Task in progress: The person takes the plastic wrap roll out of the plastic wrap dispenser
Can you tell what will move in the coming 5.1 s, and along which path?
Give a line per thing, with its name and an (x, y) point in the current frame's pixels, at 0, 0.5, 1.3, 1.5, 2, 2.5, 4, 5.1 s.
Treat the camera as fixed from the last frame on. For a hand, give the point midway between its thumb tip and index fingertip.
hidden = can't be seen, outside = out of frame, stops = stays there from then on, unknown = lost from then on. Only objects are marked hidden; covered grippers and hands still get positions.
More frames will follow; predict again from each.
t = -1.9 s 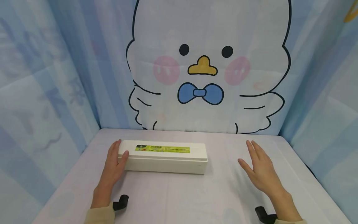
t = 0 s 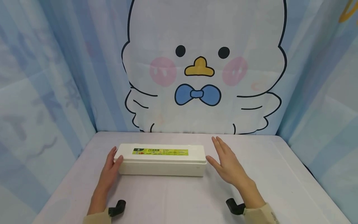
white dispenser lid with green label: (161, 153) (161, 153) (161, 153) (161, 153) (161, 153) (160, 153) (161, 151) (182, 143)
left hand: (121, 150) (122, 150) (126, 154) stops
right hand: (210, 146) (200, 146) (186, 149) (183, 151) (182, 153) (182, 155) (182, 152) (203, 149)

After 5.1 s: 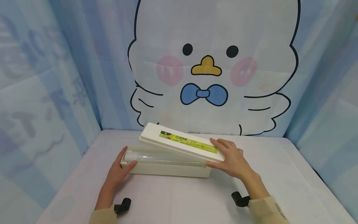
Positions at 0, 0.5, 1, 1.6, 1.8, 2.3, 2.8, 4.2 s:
white dispenser lid with green label: (187, 143) (196, 144) (205, 145) (216, 146) (219, 147) (222, 149) (227, 150) (240, 156)
right hand: (209, 150) (217, 152) (226, 154) (236, 156) (239, 156) (242, 158) (246, 160) (256, 166)

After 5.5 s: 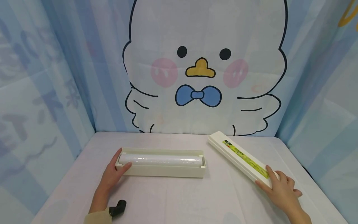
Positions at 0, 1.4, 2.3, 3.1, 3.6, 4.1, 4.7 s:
white dispenser lid with green label: (246, 161) (253, 165) stops
right hand: (261, 171) (266, 177) (264, 181) (261, 171) (249, 165) (234, 159) (216, 153)

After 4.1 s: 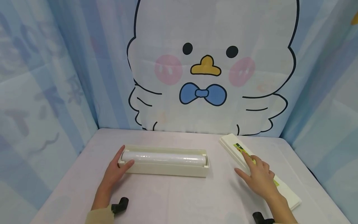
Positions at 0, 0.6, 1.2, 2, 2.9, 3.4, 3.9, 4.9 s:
right hand: (238, 160) (220, 153) (210, 149) (198, 151) (190, 155) (191, 158) (190, 160) (190, 156)

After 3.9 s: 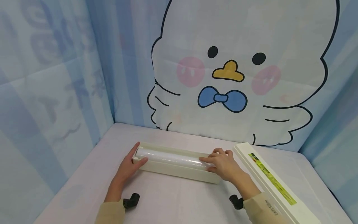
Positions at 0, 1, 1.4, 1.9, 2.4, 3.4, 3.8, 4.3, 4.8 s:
right hand: (204, 164) (205, 161) (207, 160) (208, 157) (206, 156) (200, 162) (198, 164) (198, 163) (201, 162)

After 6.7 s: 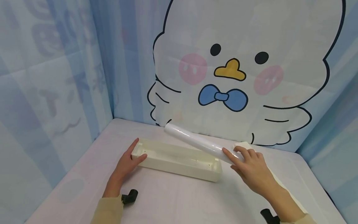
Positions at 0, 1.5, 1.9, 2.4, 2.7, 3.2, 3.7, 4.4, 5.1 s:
plastic wrap roll: (208, 146) (231, 151) (234, 157) (237, 162) (239, 164) (241, 165) (242, 167) stops
right hand: (228, 159) (245, 165) (247, 171) (251, 175) (252, 176) (253, 178) (255, 179) (255, 181) (253, 183)

